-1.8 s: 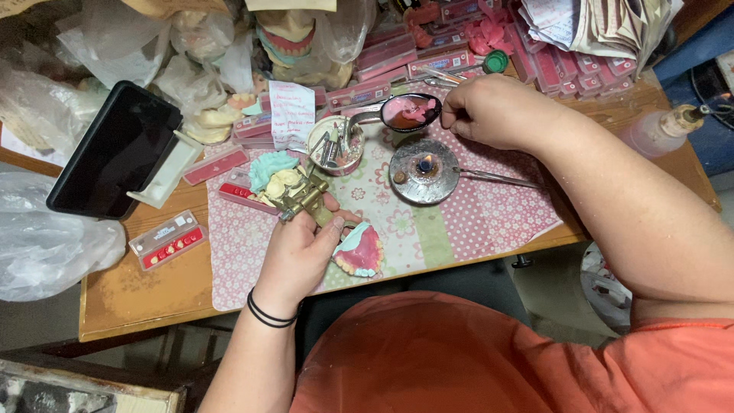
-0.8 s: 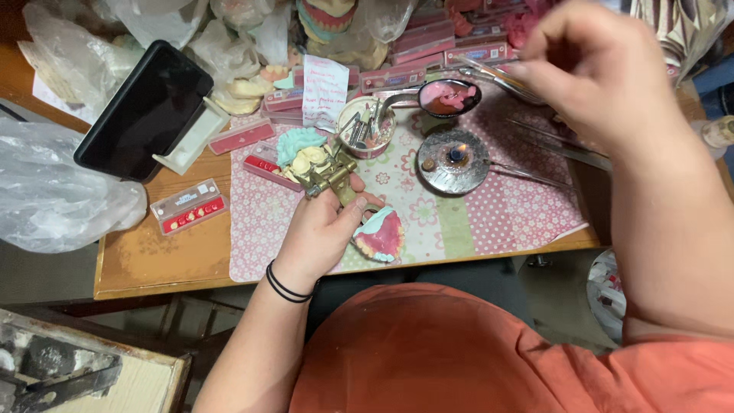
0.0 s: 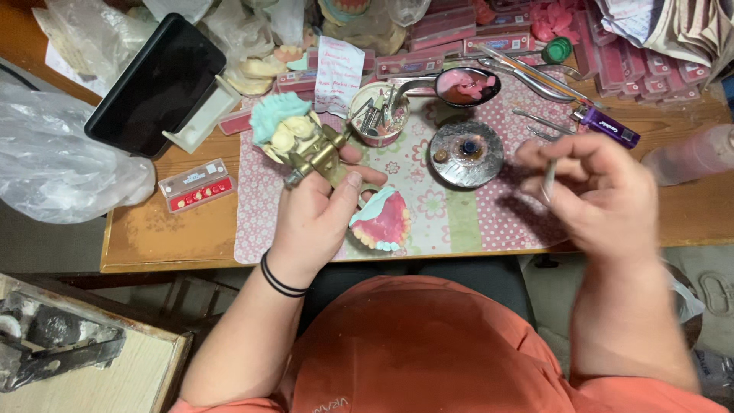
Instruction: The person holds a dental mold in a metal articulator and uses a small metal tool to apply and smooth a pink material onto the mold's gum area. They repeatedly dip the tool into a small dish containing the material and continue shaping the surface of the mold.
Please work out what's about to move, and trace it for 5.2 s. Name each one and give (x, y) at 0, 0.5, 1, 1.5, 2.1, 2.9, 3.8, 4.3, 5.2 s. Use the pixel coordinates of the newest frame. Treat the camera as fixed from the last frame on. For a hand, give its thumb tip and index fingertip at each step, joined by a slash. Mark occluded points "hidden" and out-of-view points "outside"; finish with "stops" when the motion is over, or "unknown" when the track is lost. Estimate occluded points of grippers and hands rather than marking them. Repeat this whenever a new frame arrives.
brass articulator with dental molds: (328, 166) (363, 94) (346, 99) (347, 97) (347, 110) (357, 108) stops
metal wax spatula: (549, 179) (556, 165) (548, 162) (564, 156) (542, 177) (555, 171) stops
plastic torch bottle with pink liquid: (692, 156) (692, 156) (692, 156) (692, 156) (692, 156) (728, 152) (458, 225) (466, 223) (463, 216)
left hand: (357, 181)/(360, 167) (386, 127)/(405, 115) (369, 128)/(380, 122) (373, 121)/(373, 111) (363, 136)/(370, 148) (366, 131)/(379, 122) (366, 123)/(385, 109) (367, 120)/(388, 108) (369, 123)/(392, 113)
right hand: (540, 186)/(550, 161) (563, 154)/(545, 161) (547, 166)/(547, 161) (565, 166)/(550, 162) (541, 187)/(533, 178) (668, 166)/outside (439, 264)/(460, 203) (442, 256)/(469, 206) (438, 244)/(471, 196)

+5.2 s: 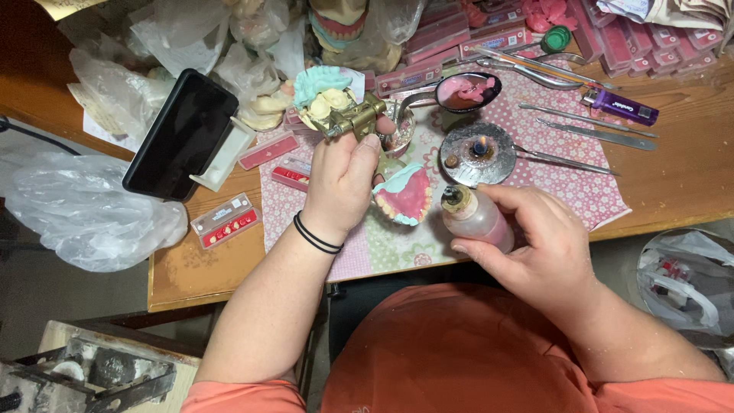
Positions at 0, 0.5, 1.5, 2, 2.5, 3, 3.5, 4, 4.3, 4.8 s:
metal wax spatula: (565, 161) (565, 161) (565, 161) (565, 161) (554, 161) (552, 150) (539, 160) (539, 148) (540, 148) (542, 143)
plastic torch bottle with pink liquid: (476, 219) (472, 216) (631, 162) (722, 134) (712, 145) stops
left hand: (372, 144)/(393, 131) (369, 143)/(394, 138) (365, 149)/(380, 145) (371, 150)/(383, 140) (376, 151)/(388, 138) stops
right hand: (455, 250)/(481, 199) (454, 249)/(486, 195) (616, 183)/(683, 146) (717, 151)/outside (575, 172)/(579, 176) (497, 195)/(547, 152) (486, 196)/(533, 161) (540, 144)/(519, 143) (547, 144)/(523, 144) (558, 141)/(543, 139)

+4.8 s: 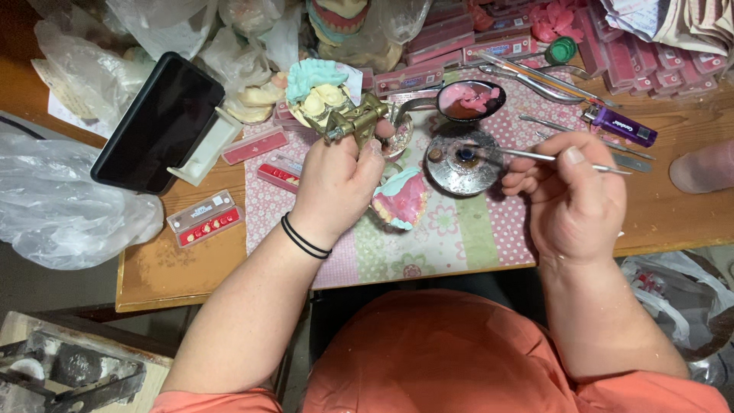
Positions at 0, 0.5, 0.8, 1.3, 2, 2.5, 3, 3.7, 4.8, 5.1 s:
metal wax spatula: (548, 158) (563, 136) (564, 150) (498, 215) (494, 215) (493, 213) (490, 212) (499, 218) stops
left hand: (373, 154)/(388, 137) (371, 151)/(390, 137) (375, 147)/(390, 134) (374, 145)/(388, 135) (371, 146)/(385, 136) (372, 144)/(388, 136) (372, 141)/(386, 136) stops
right hand: (565, 158)/(548, 154) (562, 127)/(544, 129) (575, 146)/(555, 147) (512, 218)/(496, 216) (506, 218)/(490, 215) (506, 215)/(489, 212) (505, 215)/(488, 212) (510, 221)/(494, 219) (509, 223)/(493, 214) (509, 227)/(492, 220)

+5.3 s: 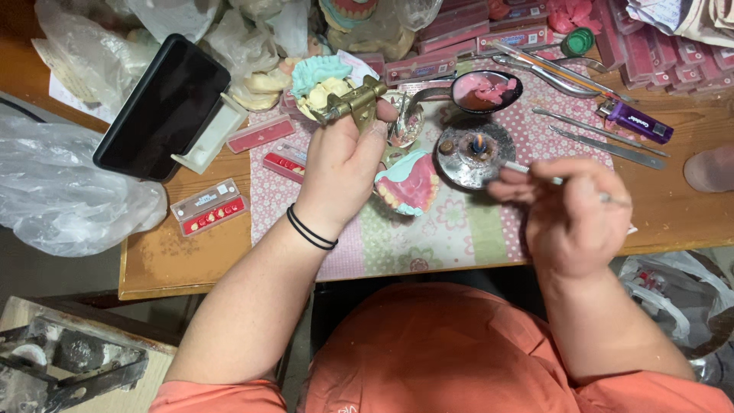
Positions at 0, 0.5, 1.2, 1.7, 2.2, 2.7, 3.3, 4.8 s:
brass articulator with dental molds: (359, 110) (363, 115) (341, 167) (337, 171) stops
metal wax spatula: (550, 179) (557, 161) (556, 162) (553, 161) (517, 199) (511, 207) (502, 217) (516, 203)
left hand: (378, 131)/(397, 123) (379, 142)/(395, 123) (378, 174)/(393, 173) (368, 174)/(388, 167) (366, 187)/(382, 159) (367, 187)/(383, 159) stops
right hand: (572, 183)/(537, 175) (574, 157)/(551, 157) (574, 158)/(545, 158) (576, 161)/(547, 158) (532, 213)/(499, 201) (527, 220)/(493, 208) (516, 233)/(477, 219) (527, 214)/(495, 208)

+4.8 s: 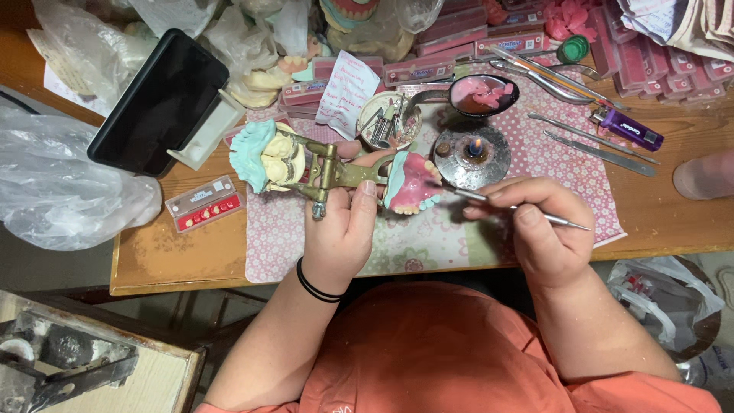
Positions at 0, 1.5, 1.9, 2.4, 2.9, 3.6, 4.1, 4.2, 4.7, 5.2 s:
metal wax spatula: (513, 206) (493, 200) (495, 200) (500, 205) (569, 138) (483, 208) (487, 213) (492, 206) (513, 208) (559, 143)
left hand: (367, 188)/(387, 162) (381, 190)/(378, 201) (378, 183)/(382, 197) (380, 182)/(387, 193) (372, 188)/(365, 162) (373, 184)/(356, 161) stops
right hand: (523, 217)/(492, 211) (491, 217)/(475, 204) (502, 216)/(479, 205) (504, 220)/(486, 210) (583, 133)/(558, 132) (486, 229)/(466, 210) (498, 233)/(472, 216) (503, 225)/(477, 209) (527, 224)/(497, 210) (571, 140)/(546, 137)

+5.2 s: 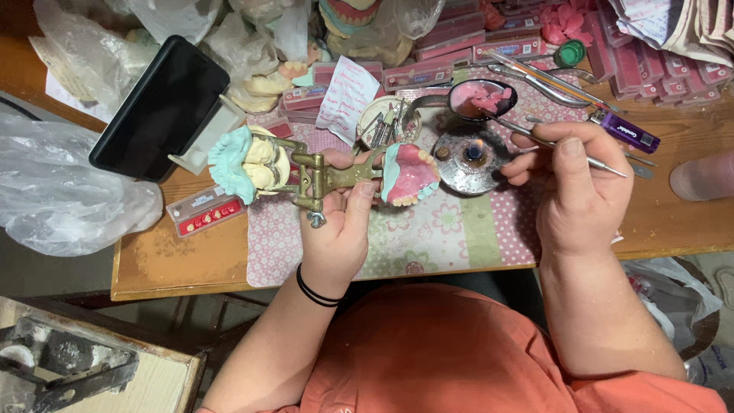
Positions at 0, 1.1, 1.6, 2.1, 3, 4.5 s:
metal wax spatula: (555, 146) (485, 219) (473, 224) (543, 175) (459, 220) (534, 194)
left hand: (368, 188)/(353, 168) (369, 180)/(366, 166) (375, 178)/(368, 167) (366, 189)/(351, 165) (372, 181)/(358, 157) (367, 187)/(350, 164)
right hand: (567, 143)/(542, 139) (494, 244)/(468, 220) (480, 254)/(456, 229) (550, 187)/(531, 168) (467, 251)/(447, 228) (549, 203)/(526, 193)

